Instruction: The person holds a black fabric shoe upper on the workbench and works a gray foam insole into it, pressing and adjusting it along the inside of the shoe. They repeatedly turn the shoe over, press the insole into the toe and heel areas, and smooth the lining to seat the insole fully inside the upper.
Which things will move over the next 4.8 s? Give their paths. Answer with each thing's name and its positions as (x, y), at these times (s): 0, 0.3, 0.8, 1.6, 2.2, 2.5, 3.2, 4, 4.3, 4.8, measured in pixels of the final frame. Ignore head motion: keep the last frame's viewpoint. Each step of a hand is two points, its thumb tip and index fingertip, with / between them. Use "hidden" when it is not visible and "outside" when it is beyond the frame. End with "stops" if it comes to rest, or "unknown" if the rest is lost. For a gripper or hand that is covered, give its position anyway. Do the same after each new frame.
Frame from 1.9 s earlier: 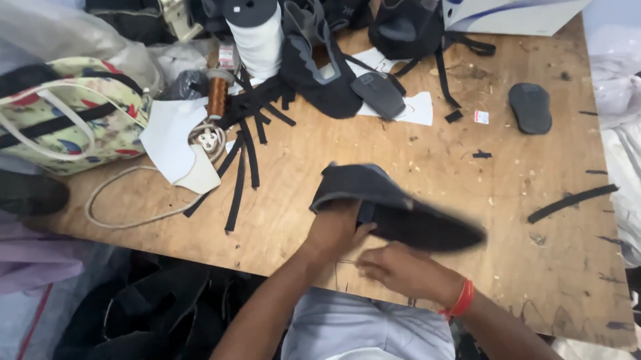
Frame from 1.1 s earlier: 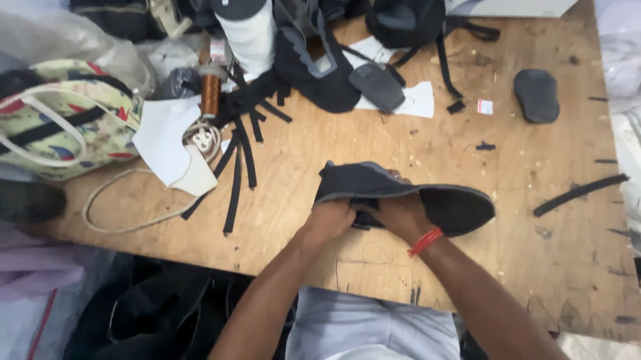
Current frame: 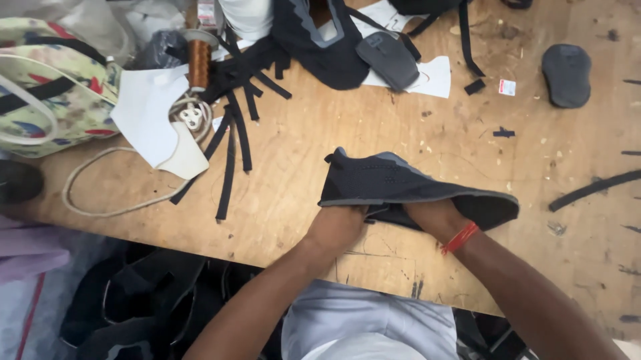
black fabric shoe upper with gray trim: (319, 38) (319, 38) (319, 38) (319, 38) (319, 38) (319, 38) (427, 98) outside outside (358, 186)
left hand: (361, 216)/(366, 195) (361, 219)/(365, 198) (389, 246)/(376, 196) (393, 265)/(387, 232) (303, 250)/(306, 245) (342, 97)/(330, 62) (407, 151)/(393, 137) (363, 202)/(399, 153) (411, 200)/(409, 184) (364, 184)/(367, 171)
right hand: (402, 189)/(398, 179) (405, 194)/(399, 182) (405, 236)/(380, 222) (379, 212)/(359, 194) (413, 293)/(402, 281) unknown

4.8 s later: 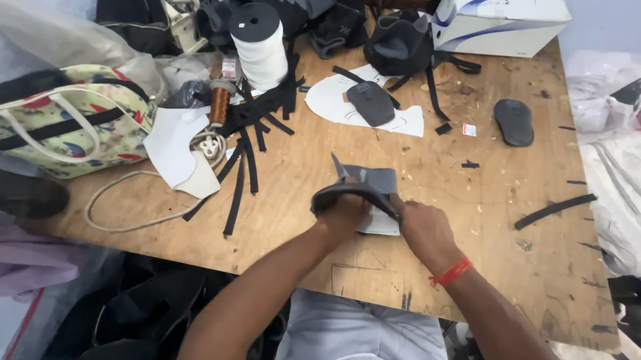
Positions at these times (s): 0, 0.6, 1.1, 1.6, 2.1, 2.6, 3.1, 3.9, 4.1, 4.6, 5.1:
black fabric shoe upper with gray trim: (359, 195) (352, 206) (369, 176) (392, 179) (389, 186) (393, 167) (396, 161) (397, 191) (391, 192) (394, 195) (370, 165)
left hand: (360, 207)/(362, 197) (356, 239)/(355, 213) (361, 216)/(364, 194) (371, 208)/(373, 198) (382, 218)/(382, 200) (386, 215)/(377, 197) (390, 215)/(381, 197) (395, 208)/(397, 192) (395, 206)/(396, 187) (394, 225)/(392, 197) (363, 173)/(367, 174)
right hand: (406, 217)/(399, 206) (394, 225)/(405, 236) (379, 197)/(372, 182) (390, 207)/(396, 187) (393, 207)/(392, 203) (394, 193)/(392, 194) (379, 184)/(382, 167) (398, 208)/(393, 190) (395, 209)/(385, 189) (394, 220)/(392, 209) (393, 224)/(382, 206)

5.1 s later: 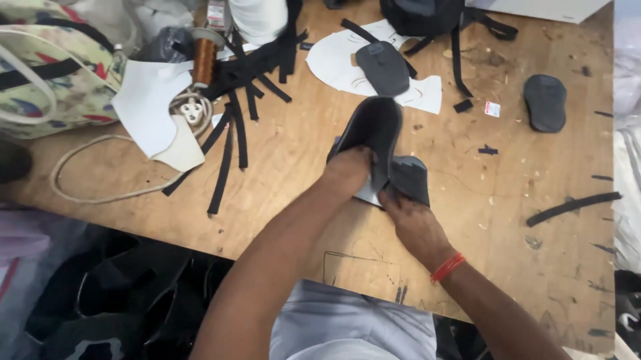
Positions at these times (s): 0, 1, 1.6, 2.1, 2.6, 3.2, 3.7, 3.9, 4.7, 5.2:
black fabric shoe upper with gray trim: (381, 150) (378, 173) (374, 176) (376, 182) (372, 181) (388, 197) (395, 181) (401, 186) (337, 182) (333, 193)
left hand: (371, 155)/(375, 155) (364, 214)/(367, 200) (372, 201)/(375, 182) (373, 197)/(378, 186) (373, 188)/(372, 184) (372, 216)/(383, 193) (371, 225)/(374, 220) (381, 225)/(385, 217) (348, 193)/(347, 185) (340, 211)/(353, 180)
right hand: (399, 215)/(389, 194) (397, 214)/(387, 188) (396, 217)/(386, 190) (393, 217)/(385, 197) (392, 212)/(383, 195) (396, 217)/(387, 190) (412, 206)/(405, 199) (418, 206)/(407, 193) (362, 191)/(365, 187) (369, 208)/(356, 191)

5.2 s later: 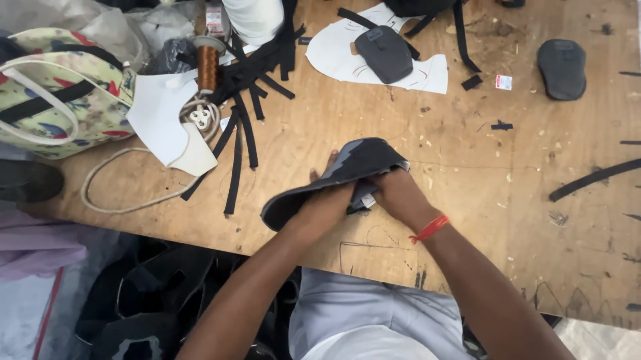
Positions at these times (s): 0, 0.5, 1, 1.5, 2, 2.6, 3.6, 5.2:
black fabric shoe upper with gray trim: (340, 176) (344, 173) (354, 164) (351, 160) (352, 178) (349, 168) (334, 164) (385, 181)
left hand: (349, 193)/(360, 162) (357, 179)/(360, 161) (364, 168)/(373, 155) (363, 168)/(368, 163) (354, 190)/(358, 179) (345, 193)/(348, 171) (362, 195)/(357, 173) (363, 191)/(364, 159)
right hand: (378, 189)/(364, 173) (384, 186)/(373, 171) (391, 187)/(385, 178) (382, 189)/(373, 171) (377, 209)/(378, 203) (355, 219)/(359, 184) (377, 167)/(370, 155) (381, 188)/(384, 168)

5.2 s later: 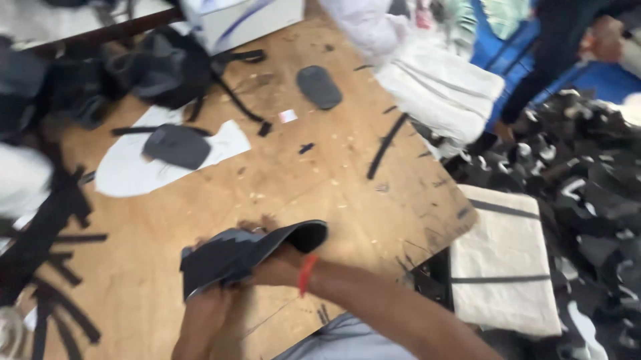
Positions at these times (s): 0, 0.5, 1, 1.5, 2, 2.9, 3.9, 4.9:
black fabric shoe upper with gray trim: (245, 255) (249, 251) (262, 241) (277, 238) (263, 245) (270, 242) hidden hidden
black fabric shoe upper with gray trim: (162, 68) (162, 68) (162, 68) (162, 68) (162, 68) (162, 68) (161, 53) (262, 318)
dark gray padded shoe tongue: (177, 147) (177, 147) (177, 147) (177, 147) (177, 147) (177, 147) (122, 124) (128, 138)
right hand: (244, 266)/(237, 246) (242, 251)/(237, 244) (256, 248)/(242, 239) (287, 239)/(276, 233) (287, 271)/(265, 272) (258, 296)/(239, 290) (180, 25)/(182, 32) (302, 254)/(288, 232)

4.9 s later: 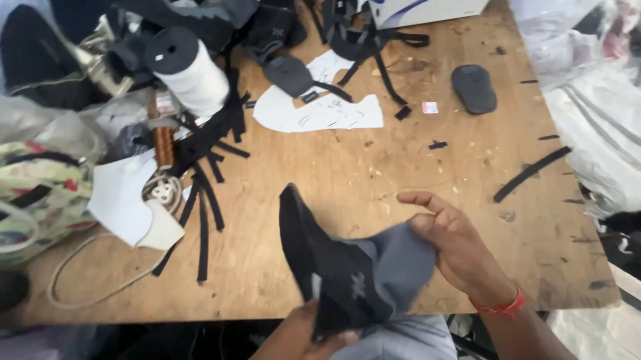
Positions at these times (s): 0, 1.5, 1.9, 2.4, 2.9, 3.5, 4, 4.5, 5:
black fabric shoe upper with gray trim: (353, 272) (348, 202) (345, 199) (352, 175) (344, 202) (357, 208) (331, 187) (333, 217) (338, 211)
left hand: (353, 325)/(349, 283) (327, 245)/(329, 245) (344, 226)/(339, 208) (345, 224)/(333, 207) (334, 214)/(330, 190) (356, 235)/(350, 202) (337, 215)/(336, 206) (327, 248)/(328, 228) (332, 221)/(329, 207)
right hand: (407, 234)/(396, 209) (356, 218)/(357, 210) (351, 215)/(353, 208) (336, 179)/(337, 170) (339, 208)/(328, 196) (356, 221)/(347, 206) (360, 237)/(343, 212) (339, 225)/(326, 209) (354, 233)/(339, 214)

